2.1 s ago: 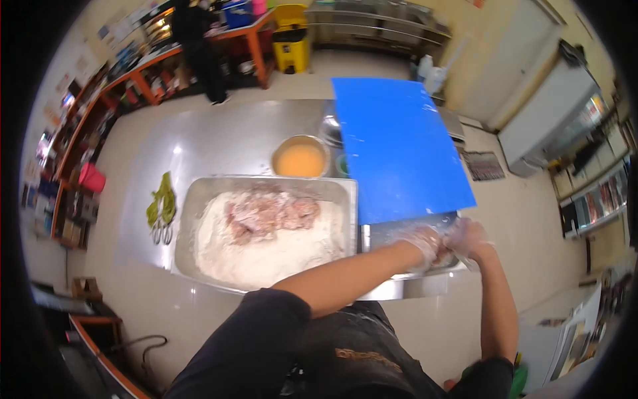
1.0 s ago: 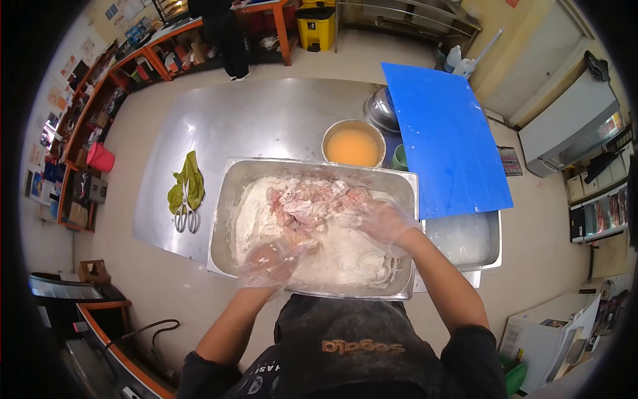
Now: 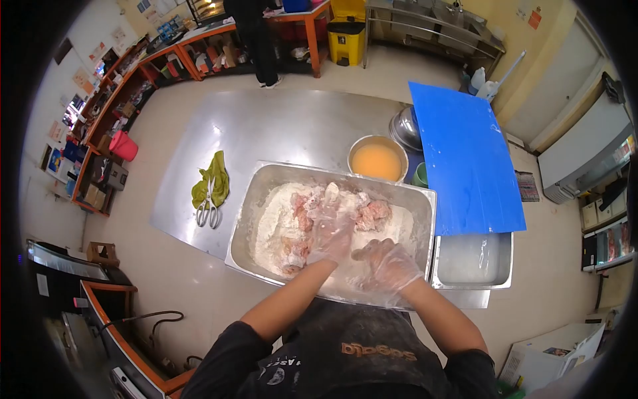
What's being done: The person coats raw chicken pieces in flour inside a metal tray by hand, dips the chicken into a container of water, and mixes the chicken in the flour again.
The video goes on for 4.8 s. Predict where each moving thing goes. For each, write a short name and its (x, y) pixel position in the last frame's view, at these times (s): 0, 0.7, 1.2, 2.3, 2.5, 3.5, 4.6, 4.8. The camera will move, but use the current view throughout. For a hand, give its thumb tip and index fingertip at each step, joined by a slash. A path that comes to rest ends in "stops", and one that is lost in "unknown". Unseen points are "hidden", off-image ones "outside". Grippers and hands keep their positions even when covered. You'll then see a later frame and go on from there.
floured chicken piece: hidden hidden hidden (409, 249) (405, 264) (389, 243) (390, 243) (393, 240)
left hand: (353, 230)/(344, 213) (366, 264)/(369, 255) (369, 279)/(371, 263) (374, 282)/(374, 273) (384, 283)/(389, 271) (355, 253)/(350, 253) (350, 283)/(350, 279) (346, 285)/(346, 281)
right hand: (363, 277)/(365, 255) (388, 272)/(387, 259) (390, 283)/(390, 265) (408, 242)/(405, 235) (406, 228)/(392, 227) (392, 256)/(395, 238) (383, 260)/(388, 249) (383, 258)/(387, 246)

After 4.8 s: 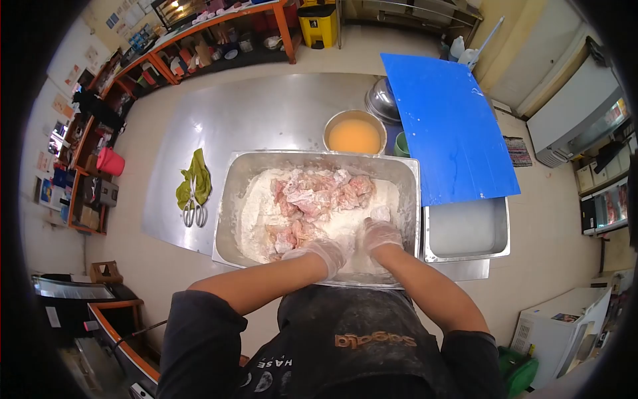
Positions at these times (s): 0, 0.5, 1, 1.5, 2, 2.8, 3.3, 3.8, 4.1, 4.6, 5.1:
floured chicken piece: (379, 215) (371, 225) (363, 236) (358, 242) (356, 232) (501, 225) (471, 224) (487, 227) (500, 227) (505, 227) (399, 235)
floured chicken piece: hidden hidden hidden (333, 243) (330, 234) (470, 225) (446, 227) (460, 230) (464, 226) (486, 232) (370, 255)
left hand: (334, 267)/(334, 263) (333, 258)/(335, 247) (326, 254)/(329, 243) (324, 253)/(327, 248) (328, 243)/(324, 237) (480, 231)/(476, 227) (463, 234)/(460, 233) (477, 238)/(473, 234) (481, 234)/(476, 231) (502, 240)/(498, 238) (355, 259)/(361, 249)
right hand: (371, 236)/(373, 222) (375, 232)/(377, 224) (363, 249)/(366, 235) (357, 249)/(358, 243) (353, 237)/(359, 232) (499, 230)/(504, 214) (470, 230)/(467, 225) (493, 228)/(493, 222) (506, 230)/(506, 224) (501, 229)/(504, 222) (420, 241)/(420, 226)

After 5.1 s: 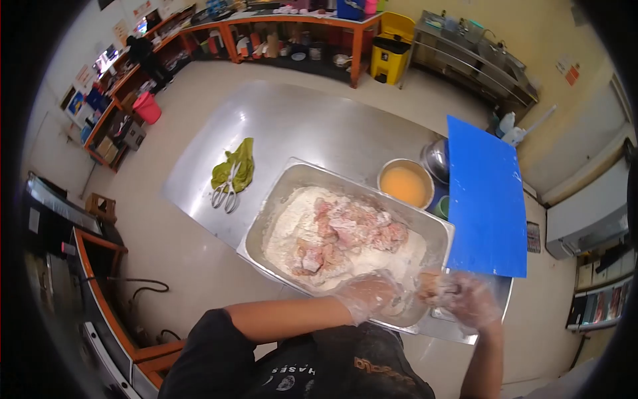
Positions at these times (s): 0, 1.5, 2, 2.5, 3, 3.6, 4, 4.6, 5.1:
pile of raw chicken pieces: (356, 225) (362, 240) (353, 239) (349, 268) (349, 262) (347, 257) (353, 274) (353, 258) (356, 259)
floured chicken piece: (432, 287) (374, 284) hidden hidden hidden hidden hidden hidden hidden
floured chicken piece: (387, 296) (352, 280) hidden hidden hidden hidden hidden hidden hidden
left hand: (386, 297)/(392, 290) (331, 211)/(329, 212) (328, 193)/(336, 201) (335, 249)/(329, 249) (335, 224)/(337, 222) (332, 231)/(330, 228) (349, 244)/(355, 255) (332, 224)/(326, 215) (349, 225)/(346, 220)
right hand: (447, 297)/(450, 285) (410, 260)/(408, 255) (390, 219)/(375, 221) (373, 263)/(370, 268) (395, 248)/(390, 238) (394, 236)/(402, 242) (379, 269)/(375, 277) (403, 248)/(401, 238) unknown

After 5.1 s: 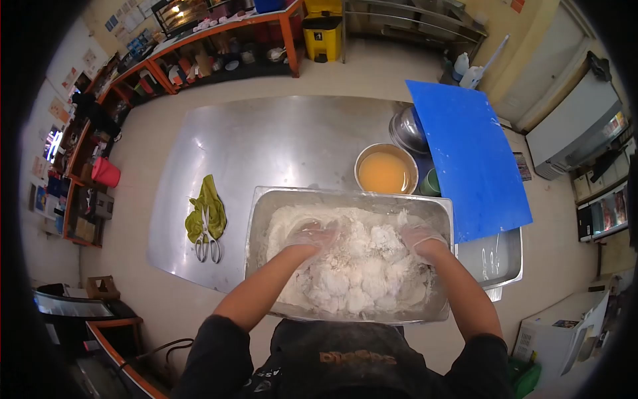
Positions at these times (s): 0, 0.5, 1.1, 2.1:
pile of raw chicken pieces: (361, 269) (358, 281) (365, 270) (356, 257)
left hand: (342, 238)/(337, 229) (351, 244)/(352, 251) (335, 262)/(337, 258) (334, 208)/(352, 215)

